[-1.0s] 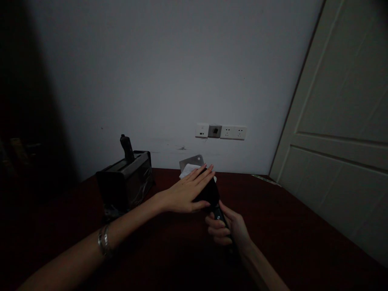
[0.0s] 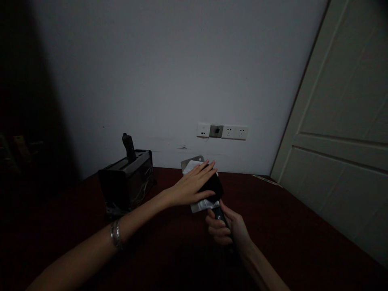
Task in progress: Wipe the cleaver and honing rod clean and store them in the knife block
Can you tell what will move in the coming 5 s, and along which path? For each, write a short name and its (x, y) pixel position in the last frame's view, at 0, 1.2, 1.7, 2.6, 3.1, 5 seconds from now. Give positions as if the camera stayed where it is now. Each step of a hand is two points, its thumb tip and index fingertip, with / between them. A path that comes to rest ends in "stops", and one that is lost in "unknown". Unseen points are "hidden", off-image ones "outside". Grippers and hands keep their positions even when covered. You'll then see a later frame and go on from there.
black and white wiping cloth: (206, 180) (200, 185) (203, 185) (197, 158) (198, 167) hidden
left hand: (214, 195)/(219, 170) (202, 200)/(213, 181) (208, 207)/(218, 183) (202, 163)/(199, 145) (200, 176)/(202, 155) unknown
right hand: (219, 202)/(215, 217) (222, 199)/(220, 213) (220, 201)/(218, 218) (224, 200)/(221, 218) (226, 199)/(224, 213) (217, 196)/(214, 209)

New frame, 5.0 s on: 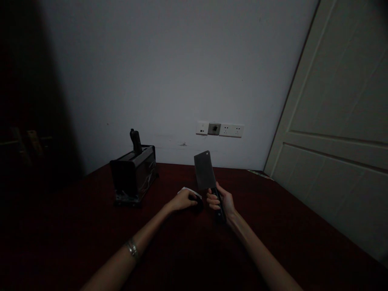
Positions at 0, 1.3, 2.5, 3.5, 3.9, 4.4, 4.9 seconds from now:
steel cleaver with black handle: (208, 181) (200, 178) (193, 180) (186, 180) (189, 185) stops
black and white wiping cloth: hidden hidden hidden (212, 183) (212, 154) (191, 161) (188, 158)
right hand: (214, 182)/(211, 192) (198, 184)/(195, 191) (201, 193)/(197, 200) (217, 180)/(217, 182) (213, 158)/(213, 154) (191, 169)/(187, 161) (188, 165)/(184, 159)

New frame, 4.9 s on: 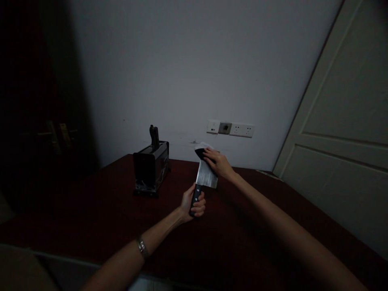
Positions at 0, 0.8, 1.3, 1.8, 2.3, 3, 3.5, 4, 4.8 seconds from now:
black and white wiping cloth: (204, 154) (207, 155) (204, 163) (203, 172) (203, 171) (207, 175) (200, 177) (195, 173) (200, 161)
right hand: (205, 160)/(200, 155) (208, 162)/(204, 156) (208, 171)/(203, 165) (210, 180)/(203, 174) (209, 178)/(202, 172) (215, 183)/(207, 177) (208, 184)/(201, 179) (203, 179)/(197, 175) (206, 169)/(199, 165)

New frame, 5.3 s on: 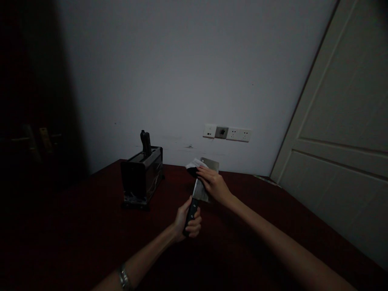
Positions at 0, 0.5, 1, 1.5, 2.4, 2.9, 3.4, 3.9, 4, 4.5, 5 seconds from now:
black and white wiping cloth: (196, 169) (210, 161) (201, 183) (209, 166) (196, 189) (198, 186) (201, 176) (203, 182) (202, 182) (212, 177) (210, 180)
right hand: (200, 178)/(194, 174) (215, 168)/(210, 164) (208, 194)/(201, 187) (212, 176)/(206, 171) (208, 200)/(198, 194) (208, 197)/(199, 191) (204, 183)/(198, 178) (207, 188)/(202, 183) (206, 191)/(201, 186) (215, 186)/(209, 181) (214, 188)/(207, 183)

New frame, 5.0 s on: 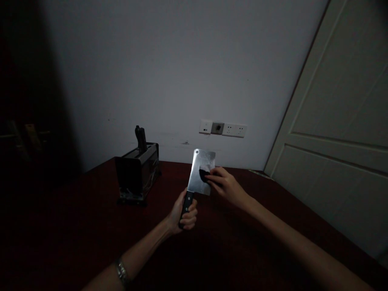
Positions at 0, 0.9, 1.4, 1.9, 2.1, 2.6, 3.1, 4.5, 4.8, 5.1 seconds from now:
steel cleaver with black handle: (198, 182) (202, 185) (202, 185) (202, 182) (204, 182) (206, 183) (208, 183) (196, 182) (198, 179) (198, 179)
black and white wiping cloth: (206, 174) (214, 154) (206, 153) (192, 178) (193, 183) (194, 184) (195, 181) (216, 183) (204, 182) (201, 184)
left hand: (189, 189)/(189, 210) (191, 191)/(190, 213) (190, 191)/(191, 213) (190, 191)/(191, 212) (191, 192)/(192, 212) (192, 193)/(194, 214) (190, 191)/(196, 213) (205, 204)/(200, 205) (206, 205)/(202, 206) (204, 204)/(203, 207)
right hand: (210, 180)/(203, 177) (216, 161)/(210, 158) (205, 155)/(201, 153) (195, 187)/(189, 184) (198, 194)/(192, 193) (197, 195)/(195, 194) (197, 190)/(194, 188) (216, 180)/(215, 178) (205, 192)/(200, 189) (203, 196)/(199, 193)

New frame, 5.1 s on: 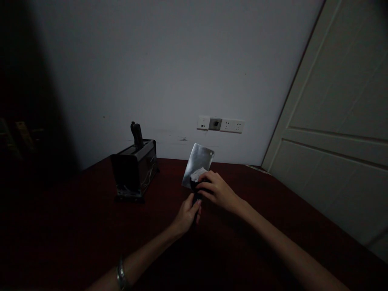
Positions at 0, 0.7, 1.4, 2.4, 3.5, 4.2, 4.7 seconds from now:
steel cleaver with black handle: (196, 175) (192, 173) (196, 176) (194, 175) (202, 141) (129, 96) (111, 108)
black and white wiping cloth: (198, 179) (196, 179) (210, 190) hidden (212, 200) stops
left hand: (202, 199)/(201, 202) (200, 198)/(199, 201) (200, 196)/(200, 201) (203, 179)/(204, 184) (208, 136)/(212, 128) (128, 47)/(139, 62) (113, 78)/(118, 83)
right hand: (200, 191)/(196, 189) (198, 192)/(194, 193) (214, 198)/(209, 200) (208, 205)/(203, 188) (205, 117)/(204, 121) (184, 150)/(178, 153) (174, 203)/(175, 193)

